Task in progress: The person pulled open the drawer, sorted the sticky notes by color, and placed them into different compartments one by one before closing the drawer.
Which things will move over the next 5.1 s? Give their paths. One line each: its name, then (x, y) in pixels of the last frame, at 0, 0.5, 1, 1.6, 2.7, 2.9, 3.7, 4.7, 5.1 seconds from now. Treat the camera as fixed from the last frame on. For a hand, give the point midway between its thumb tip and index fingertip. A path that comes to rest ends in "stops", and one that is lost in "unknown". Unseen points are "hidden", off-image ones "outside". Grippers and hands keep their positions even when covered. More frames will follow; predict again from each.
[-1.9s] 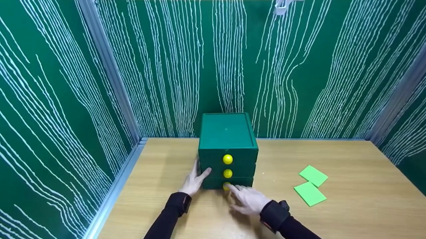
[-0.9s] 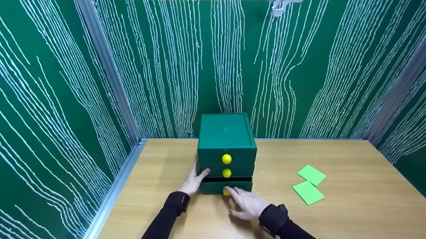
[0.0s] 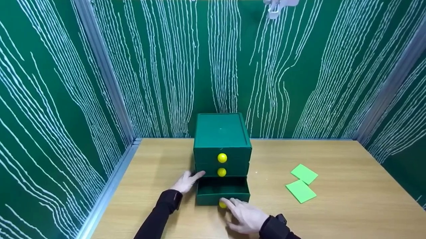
green drawer with yellow knob: (222, 196) (224, 205) stops
green sticky note pad: (301, 191) (301, 191) (301, 191) (300, 191) (269, 188) (254, 190) (227, 192) (215, 193) (216, 194)
right hand: (232, 210) (232, 224) (257, 226) (308, 191) (282, 190) (269, 194) (241, 195) (229, 196) (229, 197)

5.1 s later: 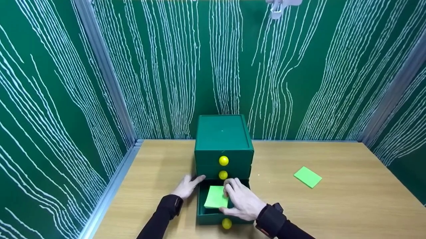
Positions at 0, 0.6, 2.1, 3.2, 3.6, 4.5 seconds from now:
green sticky note pad: (217, 197) (221, 207) stops
green sticky note pad: (308, 177) (308, 177) (305, 178) (265, 193) (237, 197) (224, 198)
right hand: (231, 201) (231, 202) (309, 178) (276, 196) (247, 200) (235, 208)

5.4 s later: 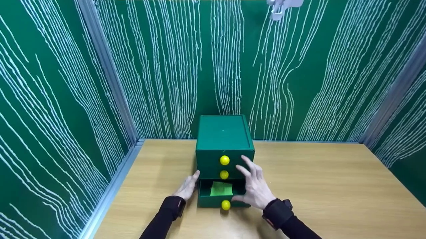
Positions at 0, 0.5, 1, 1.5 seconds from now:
green drawer with yellow knob: (224, 199) (223, 187) stops
right hand: (243, 182) (249, 170) (252, 167) (271, 174)

